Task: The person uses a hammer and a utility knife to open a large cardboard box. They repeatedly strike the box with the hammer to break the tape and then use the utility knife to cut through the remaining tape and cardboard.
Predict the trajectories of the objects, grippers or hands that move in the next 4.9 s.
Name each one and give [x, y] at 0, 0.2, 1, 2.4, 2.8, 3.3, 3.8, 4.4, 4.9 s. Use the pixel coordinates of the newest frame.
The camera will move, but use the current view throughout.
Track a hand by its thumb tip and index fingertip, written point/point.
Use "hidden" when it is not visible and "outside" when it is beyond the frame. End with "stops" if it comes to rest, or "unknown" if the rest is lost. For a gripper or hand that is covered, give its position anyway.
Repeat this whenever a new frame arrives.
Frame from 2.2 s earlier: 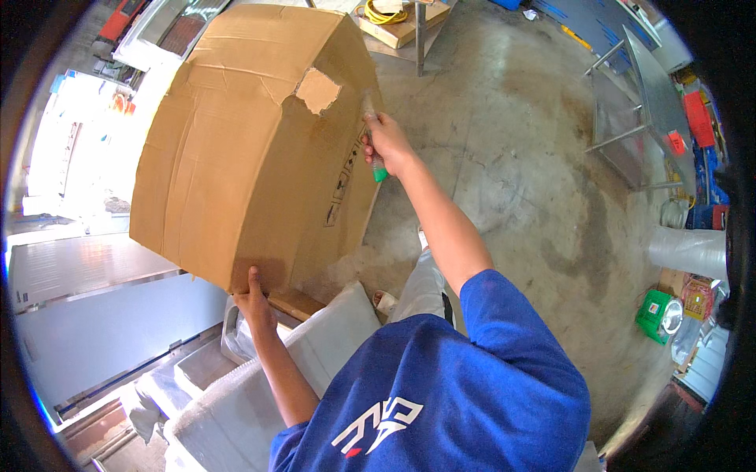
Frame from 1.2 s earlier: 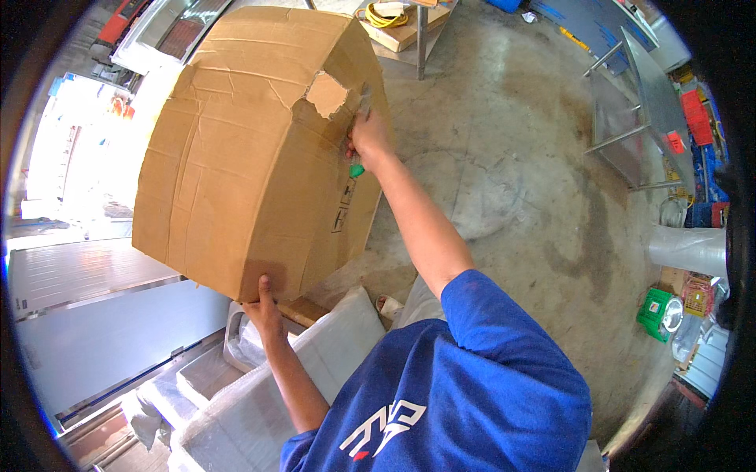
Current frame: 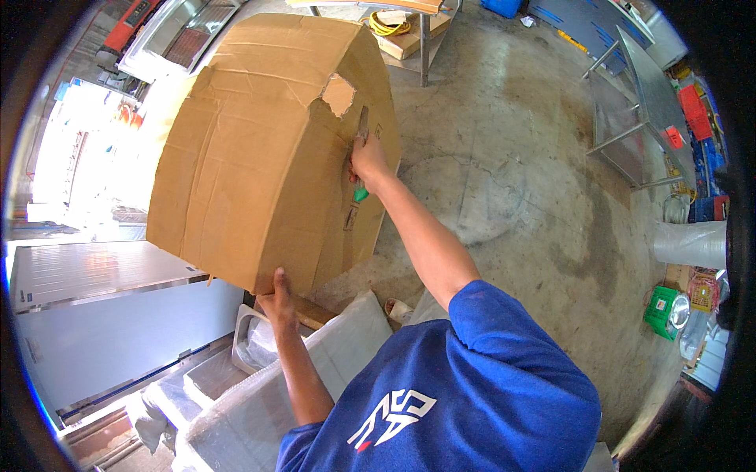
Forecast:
green-handled utility knife: [361, 152] [360, 158] [356, 173] [333, 267] [328, 291] [387, 289] [415, 220] [322, 61] [309, 83]
brown cardboard sheet with torn hole: [278, 157] [277, 159] [277, 160] [280, 185] [280, 178] [260, 193] [299, 164] [282, 160] [287, 158]
left hand: [281, 269]/[275, 266] [280, 268]/[272, 263] [281, 266]/[266, 258] [285, 263]/[278, 254] [284, 254]/[279, 246] [269, 277]/[226, 289] [285, 193]/[254, 179] [296, 192]/[256, 200] [296, 179]/[252, 201]
right hand: [357, 136]/[355, 143] [355, 141]/[355, 146] [349, 160]/[352, 168] [327, 250]/[329, 255] [318, 274]/[321, 279] [376, 279]/[379, 285] [407, 210]/[409, 217] [319, 69]/[322, 57] [301, 90]/[304, 74]

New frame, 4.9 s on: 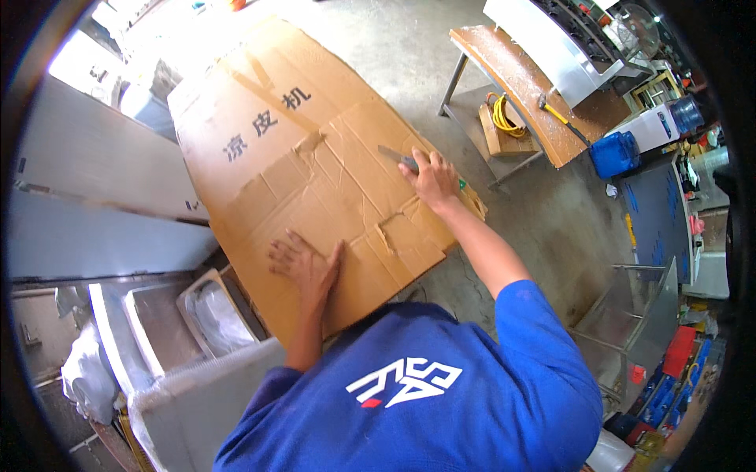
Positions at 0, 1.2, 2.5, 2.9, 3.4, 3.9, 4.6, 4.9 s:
green-handled utility knife: [415, 165] [559, 205] [540, 85] [528, 69] hidden hidden hidden hidden
brown cardboard sheet with torn hole: [345, 224] [358, 213] [332, 223] [344, 238] [357, 251] [338, 234] [352, 236] [352, 236]
left hand: [339, 248]/[288, 234] [397, 141]/[341, 140] [362, 146]/[324, 171] [357, 152]/[331, 179] [356, 158]/[351, 186] [337, 141]/[354, 161] [325, 66]/[337, 64] [279, 64]/[291, 66]
right hand: [403, 167]/[416, 149] [543, 197]/[540, 208] [534, 107]/[536, 98] [527, 87]/[528, 79] [426, 31]/[422, 25] [367, 27]/[370, 29] [243, 24]/[246, 26] [180, 59]/[184, 61]

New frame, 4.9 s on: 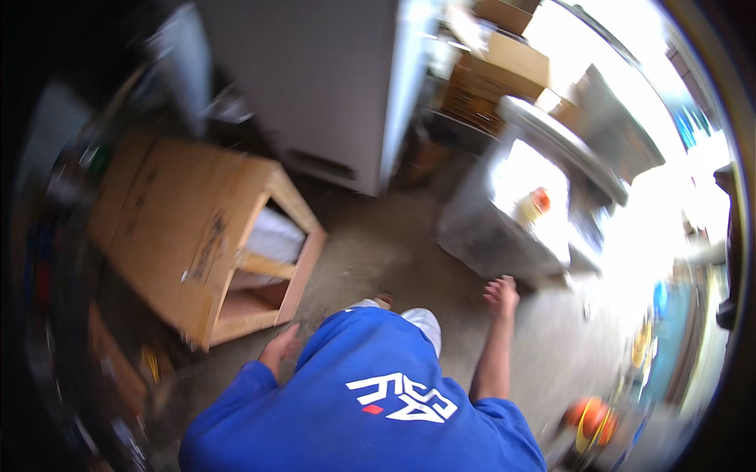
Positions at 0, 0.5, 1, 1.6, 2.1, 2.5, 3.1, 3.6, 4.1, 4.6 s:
blue and orange tape dispenser: [534, 205] [528, 207] [555, 186] [216, 276] [110, 341] [88, 292] [68, 220] [82, 176] [89, 171] [92, 173]
left hand: [297, 326]/[299, 336] [357, 418]/[363, 419] [381, 391]/[387, 395] [174, 366]/[180, 349] [118, 344]/[121, 336] [100, 286]/[101, 286] [84, 211]/[86, 213] [116, 178]/[117, 181] [143, 197]/[146, 200] [122, 182]/[130, 178]
right hand: [506, 276]/[498, 278] [527, 179]/[529, 196] [548, 177]/[549, 193] [252, 258]/[242, 253] [117, 345]/[124, 332] [94, 300]/[104, 290] [79, 228]/[91, 221] [96, 178]/[102, 175] [103, 171]/[108, 171] [109, 175]/[113, 182]

